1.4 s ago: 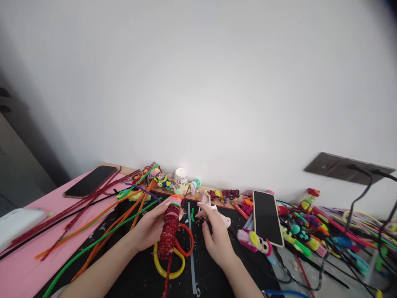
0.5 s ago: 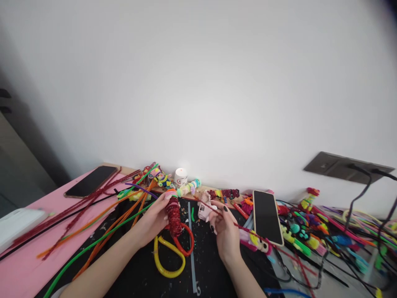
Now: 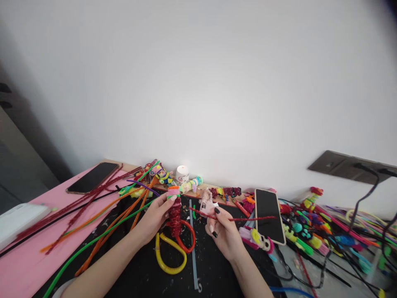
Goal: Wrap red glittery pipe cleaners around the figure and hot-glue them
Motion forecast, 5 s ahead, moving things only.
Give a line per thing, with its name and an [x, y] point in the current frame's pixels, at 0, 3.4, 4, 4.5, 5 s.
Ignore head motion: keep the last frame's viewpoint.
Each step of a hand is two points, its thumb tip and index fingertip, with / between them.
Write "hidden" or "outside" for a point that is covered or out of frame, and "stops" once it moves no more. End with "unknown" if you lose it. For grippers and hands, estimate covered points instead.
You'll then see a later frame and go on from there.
red glittery pipe-cleaner figure: [175, 212] [181, 217] [182, 217] [183, 213] [183, 212]
long red glittery pipe cleaner: [234, 219] [232, 214] [234, 213] [236, 214] [245, 219]
left hand: [177, 197]/[180, 194] [179, 200]/[184, 194] [181, 203]/[186, 198] [187, 212]/[191, 201] [186, 211]/[188, 196]
right hand: [217, 212]/[211, 213] [195, 224]/[197, 232] [196, 226]/[199, 233] [196, 224]/[199, 231] [197, 221]/[200, 229]

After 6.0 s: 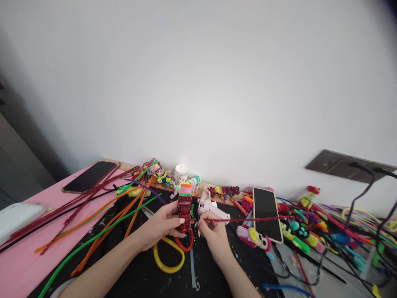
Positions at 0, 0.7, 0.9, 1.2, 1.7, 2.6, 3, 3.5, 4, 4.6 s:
long red glittery pipe cleaner: [247, 219] [230, 213] [229, 211] [230, 211] [231, 211] [234, 208] [235, 209] [236, 210] [236, 211] [239, 213]
left hand: [187, 220]/[192, 203] [186, 216]/[189, 197] [185, 216]/[188, 198] [185, 215]/[187, 197] [186, 215]/[190, 199] [186, 220]/[191, 200] [186, 221]/[191, 201] [187, 222]/[193, 204] stops
right hand: [198, 219]/[199, 227] [200, 214]/[202, 219] [205, 212]/[205, 218] [204, 212]/[205, 219] [205, 212]/[205, 220] [197, 215]/[200, 222] [194, 218]/[197, 224] [193, 220]/[195, 225] [194, 220]/[195, 227] [197, 219]/[198, 225]

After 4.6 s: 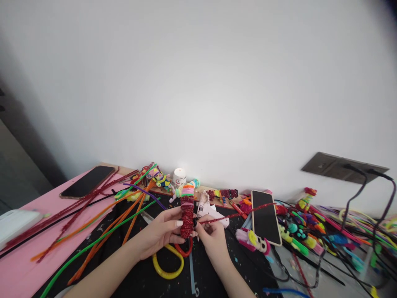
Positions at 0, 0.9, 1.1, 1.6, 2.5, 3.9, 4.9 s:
left hand: [186, 221]/[192, 210] [186, 225]/[194, 211] stops

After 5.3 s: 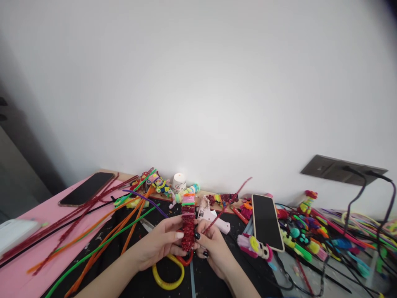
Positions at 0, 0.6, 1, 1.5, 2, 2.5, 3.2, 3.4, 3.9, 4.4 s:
long red glittery pipe cleaner: [226, 207] [230, 207] [226, 209] [229, 216] [230, 217] [236, 208] [227, 201] [220, 195] [229, 198] [227, 196]
right hand: [196, 232]/[201, 235] [196, 232]/[199, 234] [194, 232]/[197, 234] [194, 233]/[197, 237] [194, 232]/[196, 237] [192, 235]/[199, 238] [192, 235]/[201, 237] [192, 235]/[201, 236] [191, 233]/[197, 239] [192, 234]/[198, 243]

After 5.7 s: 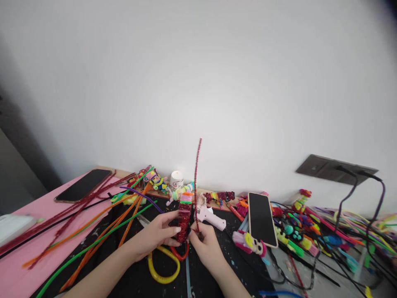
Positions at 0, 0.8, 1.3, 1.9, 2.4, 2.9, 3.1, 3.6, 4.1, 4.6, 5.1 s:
red glittery pipe-cleaner figure: [184, 218] [185, 218] [185, 219] [185, 219] [178, 208] [176, 206] [178, 205] [178, 205] [177, 204] [175, 204] [172, 201]
long red glittery pipe cleaner: [195, 184] [188, 184] [184, 185] [183, 186] [151, 185] [146, 185] [152, 169] [133, 185] [125, 188] [127, 183] [145, 179]
left hand: [182, 228]/[188, 211] [183, 228]/[189, 213] [183, 229]/[189, 212] [183, 229]/[189, 212] [176, 219]/[183, 203] [174, 216]/[180, 205] [177, 215]/[181, 201] [177, 218]/[179, 201] [173, 215]/[179, 203] [175, 211]/[177, 206] [171, 205]/[173, 203]
right hand: [187, 229]/[191, 241] [188, 229]/[193, 241] [188, 231]/[193, 242] [188, 230]/[192, 242] [208, 223]/[204, 212] [212, 225]/[209, 208] [212, 224]/[210, 208] [212, 224]/[209, 208] [212, 224]/[210, 207] [210, 217]/[210, 205] [199, 221]/[198, 211]

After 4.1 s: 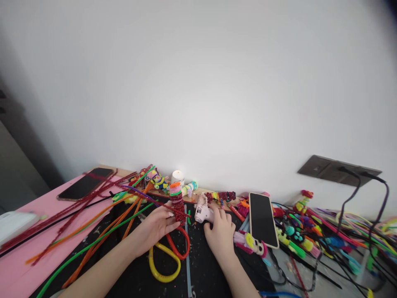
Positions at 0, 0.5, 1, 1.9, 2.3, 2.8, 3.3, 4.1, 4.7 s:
long red glittery pipe cleaner: [127, 187] [129, 182] [146, 178] [155, 185] [154, 185] [152, 185] [150, 186] [147, 186] [151, 185]
left hand: [174, 214]/[179, 202] [176, 210]/[177, 205] [172, 204]/[174, 203] [173, 207]/[172, 191] [172, 206]/[172, 191] [171, 204]/[171, 190] stops
right hand: [212, 223]/[210, 207] [210, 217]/[211, 205] [199, 221]/[198, 210] [196, 226]/[196, 224] [195, 227]/[195, 222] [197, 226]/[197, 223] [197, 225]/[196, 221] [199, 225]/[197, 221] [197, 227]/[194, 220]

